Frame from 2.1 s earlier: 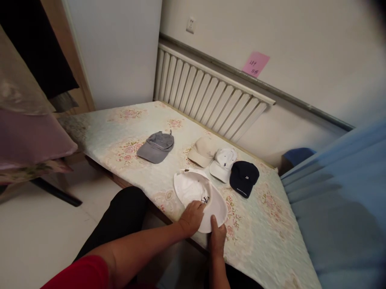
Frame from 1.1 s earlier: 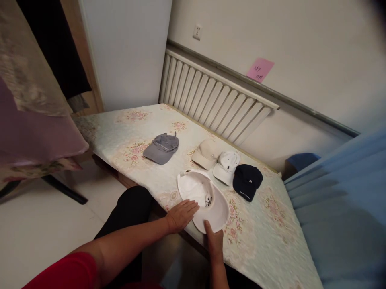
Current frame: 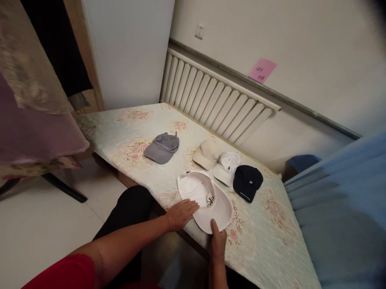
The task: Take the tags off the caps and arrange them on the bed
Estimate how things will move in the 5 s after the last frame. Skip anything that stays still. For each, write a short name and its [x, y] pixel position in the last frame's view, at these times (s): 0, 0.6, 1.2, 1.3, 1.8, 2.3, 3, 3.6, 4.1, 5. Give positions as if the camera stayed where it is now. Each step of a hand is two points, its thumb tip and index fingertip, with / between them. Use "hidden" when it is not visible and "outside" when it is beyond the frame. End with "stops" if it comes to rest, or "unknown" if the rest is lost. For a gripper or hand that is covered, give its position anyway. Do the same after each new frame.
white baseball cap with black embroidered logo: [206, 201] [205, 200] [205, 200] [205, 200] [205, 200] [205, 200] [205, 201] [209, 201] [211, 201] [215, 205]
left hand: [193, 216]/[200, 208] [193, 216]/[200, 207] [192, 216]/[199, 207] [192, 216]/[200, 207] [192, 216]/[200, 208] [193, 216]/[200, 207] [193, 216]/[200, 207] [201, 219]/[207, 211] [198, 214]/[204, 210] [197, 213]/[203, 209]

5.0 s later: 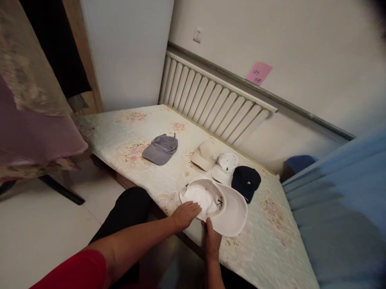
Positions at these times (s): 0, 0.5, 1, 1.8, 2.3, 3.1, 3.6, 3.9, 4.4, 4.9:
white baseball cap with black embroidered logo: [213, 206] [213, 203] [212, 202] [215, 198] [215, 195] [195, 187] [197, 187] [198, 188] stops
left hand: [195, 214]/[201, 210] [197, 215]/[203, 211] [195, 214]/[201, 210] [198, 216]/[203, 211] [194, 215]/[199, 210] [200, 215]/[201, 216] [190, 210]/[193, 203] [195, 220]/[200, 211] [199, 215]/[203, 215] [203, 214]/[203, 216]
right hand: [209, 218]/[211, 214] [203, 212]/[203, 213] [206, 214]/[203, 215] [203, 212]/[200, 219] [205, 212]/[201, 221] [203, 211]/[198, 218] [217, 206]/[212, 214] [220, 201]/[219, 212] [213, 195]/[213, 205] [207, 217]/[207, 213]

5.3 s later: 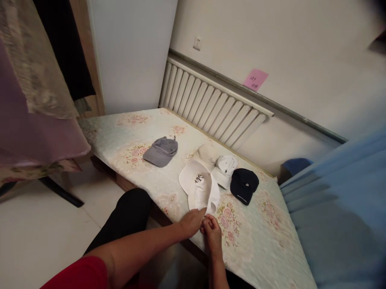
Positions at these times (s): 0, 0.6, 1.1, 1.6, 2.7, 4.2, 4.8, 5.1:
white baseball cap with black embroidered logo: [200, 188] [200, 189] [201, 190] [201, 191] [201, 193] [204, 198] [204, 202] [204, 203]
left hand: [204, 219]/[206, 216] [203, 224]/[204, 219] [193, 213]/[200, 209] [193, 214]/[200, 210] [193, 209]/[198, 207] [198, 212]/[198, 213] [205, 223]/[203, 223] [202, 228]/[201, 221]
right hand: [204, 220]/[205, 216] [203, 221]/[203, 221] [205, 219]/[205, 221] [202, 220]/[201, 219] [211, 222]/[214, 216] [217, 218]/[214, 225] unknown

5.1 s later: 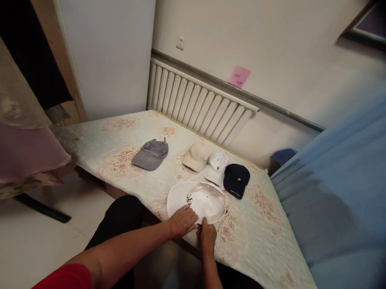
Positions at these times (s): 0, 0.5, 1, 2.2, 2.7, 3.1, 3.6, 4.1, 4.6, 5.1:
left hand: [197, 229]/[195, 221] [195, 216]/[193, 217] [193, 187]/[197, 183] [187, 186]/[187, 187] [186, 187]/[184, 186] [187, 187]/[184, 186] [187, 188]/[185, 186] [187, 188]/[185, 187] [188, 186]/[184, 186] [186, 188]/[185, 187]
right hand: [206, 217]/[201, 229] [207, 218]/[201, 228] [207, 218]/[202, 231] [212, 201]/[213, 200] [187, 203]/[182, 203] [189, 206]/[184, 203] [191, 201]/[186, 198] [189, 200]/[184, 197] [186, 193]/[184, 186] [189, 188]/[193, 184]

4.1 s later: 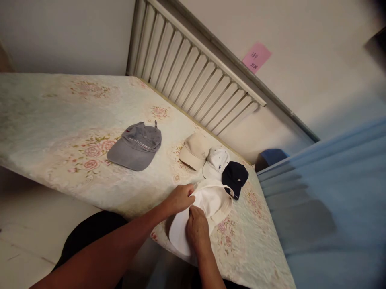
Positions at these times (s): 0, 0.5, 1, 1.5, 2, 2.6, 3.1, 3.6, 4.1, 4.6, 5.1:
white baseball cap with black embroidered logo: [200, 214] [200, 213] [201, 213] [200, 213] [200, 215] [199, 215] [199, 217] [201, 212] [212, 195] [208, 194] [208, 193]
left hand: [191, 198]/[189, 198] [193, 196]/[188, 196] [191, 199]/[189, 198] [188, 198]/[189, 197] [190, 198]/[190, 197] [189, 197]/[189, 196] [191, 199]/[191, 198] [197, 186]/[193, 194] [201, 206]/[202, 191] [193, 193]/[196, 185] [192, 191]/[196, 182]
right hand: [193, 213]/[185, 208] [192, 209]/[188, 197] [196, 200]/[197, 191] [188, 217]/[187, 202] [194, 208]/[193, 197] [187, 224]/[187, 208] [203, 241]/[193, 223] [197, 237]/[193, 218] [195, 208]/[202, 196] [189, 216]/[195, 201] [191, 210]/[196, 198]

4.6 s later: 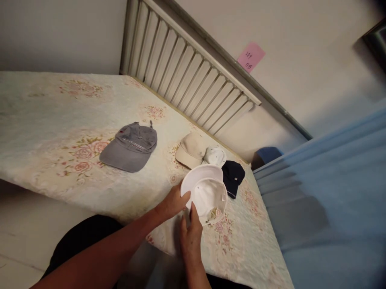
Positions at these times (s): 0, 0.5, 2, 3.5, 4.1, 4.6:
white baseball cap with black embroidered logo: [204, 193] [204, 193] [209, 197] [216, 194] [192, 200] [200, 190]
left hand: [189, 194]/[192, 185] [189, 192]/[192, 182] [191, 200]/[196, 196] [192, 197]/[192, 202] unknown
right hand: [186, 216]/[192, 202] [188, 211]/[192, 198] [200, 195]/[199, 189] [240, 183]/[239, 188] [216, 206]/[212, 210] [226, 192]/[227, 204]

